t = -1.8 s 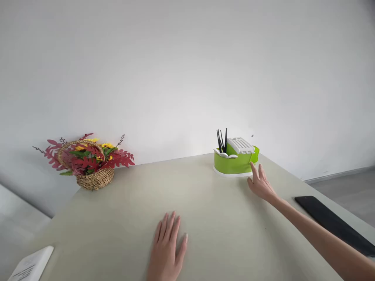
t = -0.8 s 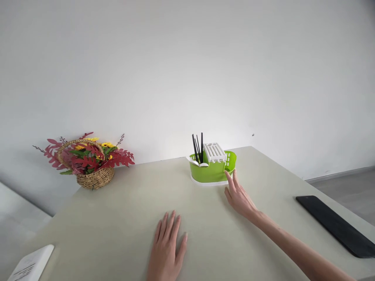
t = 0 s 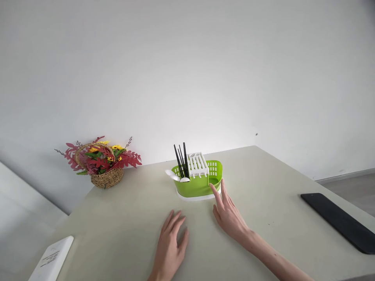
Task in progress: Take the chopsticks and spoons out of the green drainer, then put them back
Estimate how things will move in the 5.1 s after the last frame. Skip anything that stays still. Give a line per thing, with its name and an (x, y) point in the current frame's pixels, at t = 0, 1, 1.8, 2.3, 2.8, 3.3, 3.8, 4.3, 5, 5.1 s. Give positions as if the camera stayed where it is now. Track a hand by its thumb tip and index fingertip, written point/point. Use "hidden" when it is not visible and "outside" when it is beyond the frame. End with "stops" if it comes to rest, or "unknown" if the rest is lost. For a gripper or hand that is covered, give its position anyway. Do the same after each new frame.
bunch of black chopsticks: (182, 162) hidden (168, 154) (130, 204) (123, 222) (115, 243) (105, 256) (113, 249) stops

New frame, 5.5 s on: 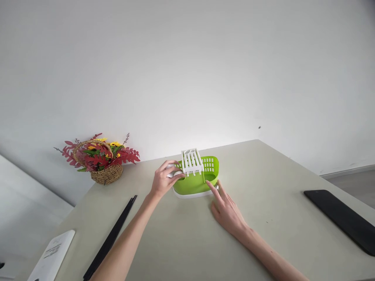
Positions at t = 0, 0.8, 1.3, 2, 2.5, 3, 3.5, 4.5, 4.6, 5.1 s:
bunch of white spoons: (175, 173) (175, 166) (158, 157) (132, 218) (136, 225) (140, 227) (139, 230) (143, 238) (143, 238) (142, 232)
left hand: (185, 176)/(183, 173) (177, 152)/(173, 160) (143, 139)/(148, 149) (147, 191)/(141, 199) (150, 199)/(141, 210) (152, 200)/(144, 210) (153, 200)/(149, 207) (155, 200)/(148, 201) (156, 198)/(148, 199) (202, 158)/(191, 150)

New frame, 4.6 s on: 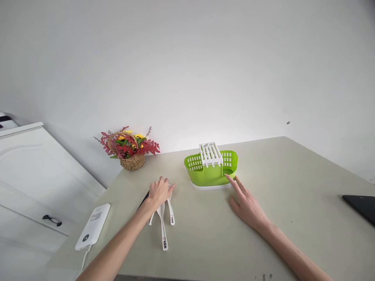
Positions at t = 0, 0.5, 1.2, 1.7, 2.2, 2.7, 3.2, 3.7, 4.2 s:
green utensil drainer: (212, 169) (212, 169) (185, 162) (164, 163) (156, 164) stops
left hand: (174, 183)/(167, 184) (222, 147)/(211, 139) (189, 148)/(189, 140) (162, 149)/(164, 142) (161, 153)/(159, 143) (206, 224)/(197, 237) (206, 240)/(198, 249) (206, 241)/(194, 250) (205, 240)/(191, 254)
right hand: (233, 195)/(227, 176) (235, 193)/(233, 173) (236, 190)/(242, 173) (236, 190)/(241, 175) (237, 191)/(238, 178) (232, 198)/(231, 186) (230, 218)/(228, 197) (229, 224)/(231, 202) (228, 223)/(230, 202)

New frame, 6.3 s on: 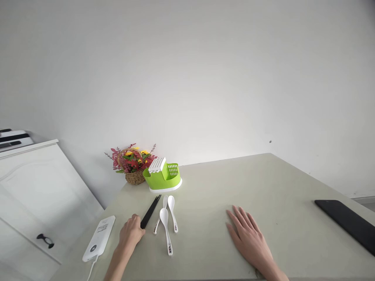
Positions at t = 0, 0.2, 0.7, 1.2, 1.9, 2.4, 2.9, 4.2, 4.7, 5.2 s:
bunch of black chopsticks: (145, 221) (145, 220) (141, 217) (137, 203) (201, 192) (208, 189) (210, 195) (217, 219) (216, 215) (216, 215)

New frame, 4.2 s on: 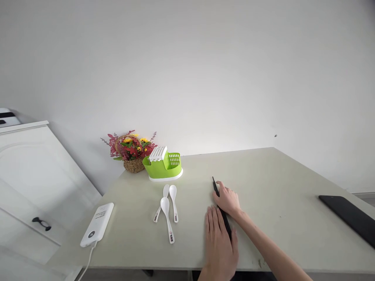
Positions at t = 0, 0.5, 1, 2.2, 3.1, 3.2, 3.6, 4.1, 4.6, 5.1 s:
bunch of white spoons: (166, 208) (166, 208) (166, 208) (168, 200) (198, 194) (212, 194) (238, 200) (241, 193) (237, 195) (238, 210)
left hand: (231, 230)/(220, 208) (233, 232)/(224, 210) (179, 214)/(169, 199) (168, 208)/(163, 198) (194, 206)/(198, 201) (207, 206)/(211, 203) (236, 211)/(238, 205) (242, 209)/(244, 197) (239, 209)/(241, 206) (182, 169)/(182, 165)
right hand: (217, 192)/(217, 184) (223, 188)/(222, 187) (228, 201)/(226, 200) (228, 201)/(226, 201) (229, 198)/(226, 198) (232, 195)/(228, 190) (242, 190)/(237, 182) (238, 186)/(235, 179) (235, 183)/(231, 178) (234, 188)/(228, 182)

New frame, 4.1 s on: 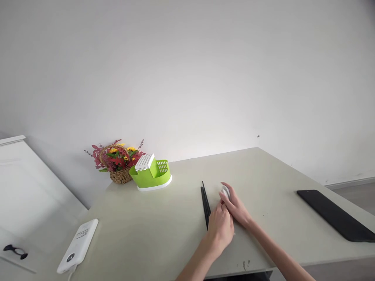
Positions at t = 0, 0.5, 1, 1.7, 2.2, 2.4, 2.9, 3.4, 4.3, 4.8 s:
green utensil drainer: (151, 174) (151, 174) (151, 174) (155, 172) (187, 163) (199, 162) (205, 165) stops
bunch of black chopsticks: (207, 211) (207, 211) (207, 211) (207, 211) (207, 211) (207, 211) (207, 211) (207, 211) (210, 216) (210, 218)
bunch of white spoons: (226, 198) (223, 200) (225, 215) stops
left hand: (228, 214)/(230, 202) (225, 215)/(227, 212) (167, 179)/(168, 175) (152, 164)/(152, 159) (189, 158)/(186, 151) (204, 159)/(201, 149) (210, 165)/(210, 152) (208, 195)/(202, 192) (203, 196)/(202, 195) (203, 197)/(201, 197)

